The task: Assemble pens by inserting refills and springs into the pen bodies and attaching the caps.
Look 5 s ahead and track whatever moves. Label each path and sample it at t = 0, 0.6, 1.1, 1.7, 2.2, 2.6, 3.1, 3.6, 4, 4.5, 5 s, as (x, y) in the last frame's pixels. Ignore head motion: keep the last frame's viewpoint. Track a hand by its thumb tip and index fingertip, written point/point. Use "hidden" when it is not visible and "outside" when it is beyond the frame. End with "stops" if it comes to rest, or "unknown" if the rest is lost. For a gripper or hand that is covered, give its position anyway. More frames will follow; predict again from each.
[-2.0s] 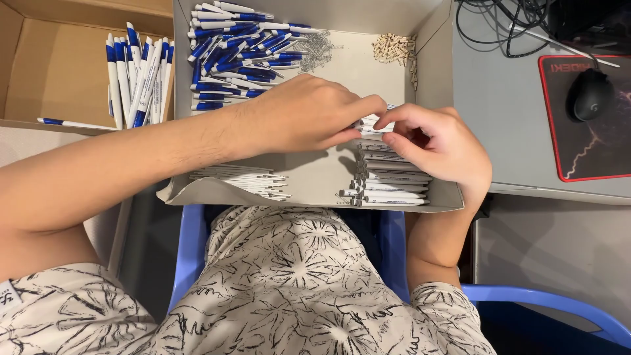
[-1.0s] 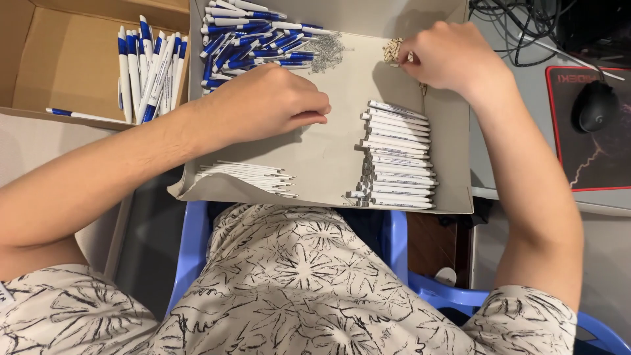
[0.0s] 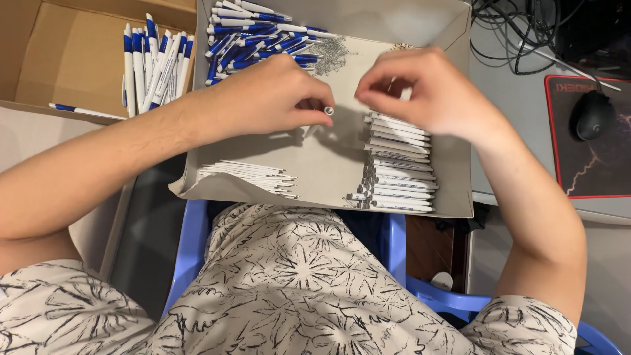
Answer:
white pen barrel: (317, 122) (326, 136) (325, 138) (328, 134) (346, 114) (363, 107) (377, 114) (378, 119) (375, 114) (372, 121) (373, 125)
small beige pen insert: (357, 97) (353, 109) (350, 110) (347, 108) (344, 76) (354, 75) (368, 81) (365, 88) (361, 87) (350, 100) (342, 107)
blue and white pen cap: hidden hidden hidden hidden hidden hidden hidden hidden (249, 111) (307, 98) (318, 102)
left hand: (329, 127)/(329, 116) (347, 137)/(334, 124) (347, 136)/(331, 124) (351, 130)/(334, 121) (357, 98)/(351, 94) (344, 107)/(333, 90) (215, 73)/(217, 92) (213, 83)/(224, 101) (240, 111)/(227, 102) (307, 99)/(307, 92) (321, 103)/(322, 96)
right hand: (361, 98)/(358, 100) (358, 111)/(359, 106) (357, 111)/(355, 106) (353, 108)/(353, 104) (349, 125)/(343, 67) (355, 116)/(351, 69) (368, 115)/(365, 81) (369, 120)/(363, 89) (370, 120)/(357, 85) (366, 128)/(345, 94) (364, 129)/(341, 101)

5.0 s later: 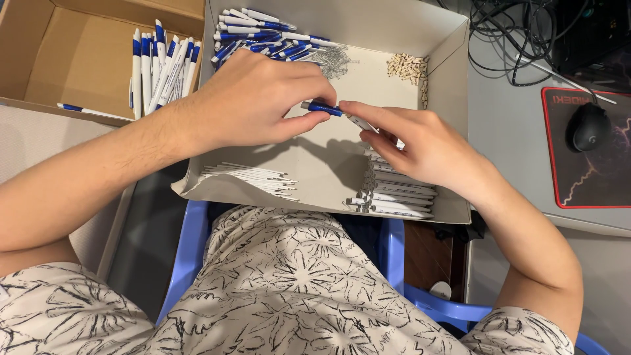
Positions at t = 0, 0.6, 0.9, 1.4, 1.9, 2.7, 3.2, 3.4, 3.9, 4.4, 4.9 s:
white pen barrel: (376, 132) (374, 135) (375, 135) (375, 133) (375, 128) (382, 128) (379, 131) (380, 132) (378, 136) (377, 136) (366, 120)
blue and white pen cap: (322, 108) (323, 108) (324, 107) (323, 110) (317, 121) (321, 117) (324, 123) (326, 127) (327, 132) (327, 131) hidden
left hand: (326, 110)/(326, 103) (325, 110)/(329, 108) (326, 109)/(325, 107) (325, 113)/(327, 110) (321, 128)/(327, 114) (325, 124)/(329, 113) (327, 130)/(330, 116) (331, 135)/(334, 122) (331, 139)/(335, 126) (342, 152)/(346, 126) (314, 116)/(319, 118)
right hand: (367, 136)/(345, 108) (372, 138)/(347, 111) (371, 138)/(348, 109) (369, 136)/(348, 113) (367, 133)/(363, 122) (372, 130)/(369, 120) (369, 135)/(364, 125) (369, 137)/(364, 127) (369, 142)/(368, 118) (367, 142)/(369, 122) (394, 129)/(385, 119)

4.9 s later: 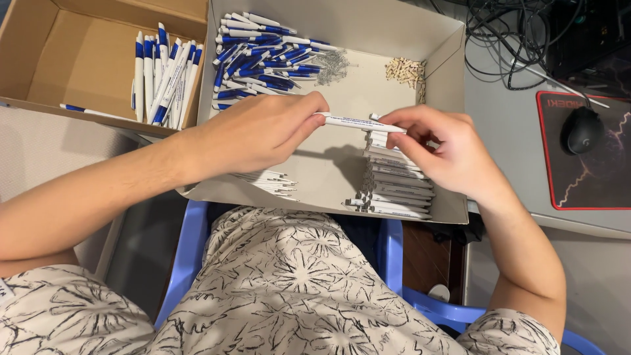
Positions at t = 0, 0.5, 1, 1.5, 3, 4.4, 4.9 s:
white pen barrel: (366, 124) (355, 132) (364, 131) (364, 134) (370, 142) stops
blue and white pen cap: hidden hidden hidden (309, 126) (318, 138) stops
left hand: (316, 120)/(320, 122) (326, 139)/(329, 133) (324, 129)/(334, 134) (309, 135)/(321, 117) (307, 136)/(315, 135) stops
right hand: (394, 133)/(384, 123) (385, 132)/(374, 130) (394, 131)/(385, 128) (399, 132)/(387, 136) (402, 137)/(389, 149) (394, 144)/(387, 139) (402, 136)/(391, 149)

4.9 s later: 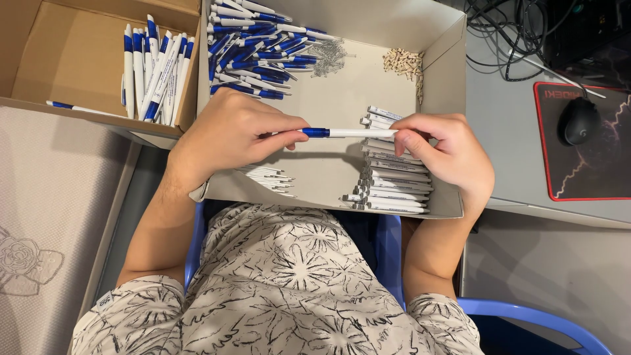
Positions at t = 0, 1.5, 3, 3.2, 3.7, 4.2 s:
right hand: (400, 127)/(389, 140) (394, 138)/(388, 135) (398, 131)/(389, 148) (393, 143)/(388, 141) (395, 132)/(394, 154) (399, 130)/(393, 148)

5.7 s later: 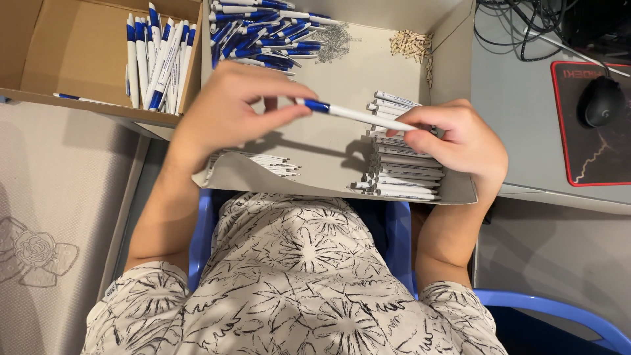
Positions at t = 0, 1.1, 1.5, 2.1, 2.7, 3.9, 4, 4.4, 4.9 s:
white pen barrel: (372, 119) (157, 70) hidden hidden hidden hidden hidden hidden hidden
blue and white pen cap: (314, 105) (149, 19) hidden hidden hidden hidden hidden hidden hidden
left hand: (305, 109)/(316, 103) (145, 9)/(129, 27) (170, 37)/(157, 18) (251, 141)/(244, 148) (234, 150)/(236, 158) (259, 119)/(256, 128) (262, 119)/(251, 129) (265, 121)/(253, 130) (268, 114)/(262, 124)
right hand: (404, 133)/(391, 133) (396, 144)/(390, 141) (395, 145)/(389, 144) (405, 138)/(398, 133) (413, 57)/(402, 62) (365, 58)/(353, 57) (369, 48)/(361, 41) (366, 48)/(366, 55) (390, 58)/(396, 54)

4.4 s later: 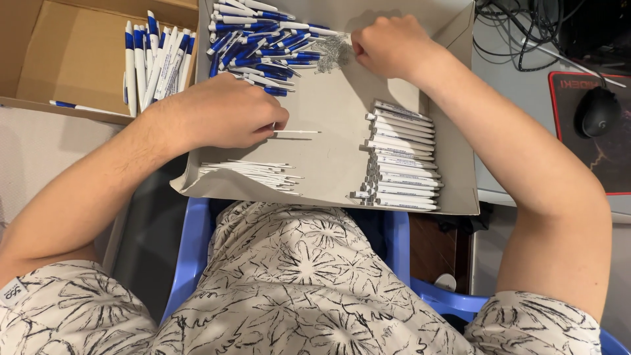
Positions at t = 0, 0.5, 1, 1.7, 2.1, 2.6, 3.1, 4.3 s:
thin white ink refill: (289, 131) (295, 120) (314, 116) (315, 116) (316, 116) (313, 115) (319, 117) (311, 105)
small metal spring: hidden (377, 66) (354, 108) (351, 111) (353, 110) (352, 110) (348, 113) (334, 99)
left hand: (268, 122)/(256, 131) (270, 115)/(265, 124) (285, 113)/(282, 120) (288, 115)/(286, 121) (287, 116)/(285, 121) (285, 115)/(284, 120) (293, 117)/(295, 121) (290, 109)/(287, 110)
right hand: (367, 52)/(367, 59) (390, 61)/(396, 58) (368, 100)/(374, 105) (364, 108)/(368, 110) (366, 106)/(371, 108) (367, 105)/(372, 106) (360, 110)/(366, 109) (400, 98)/(398, 104)

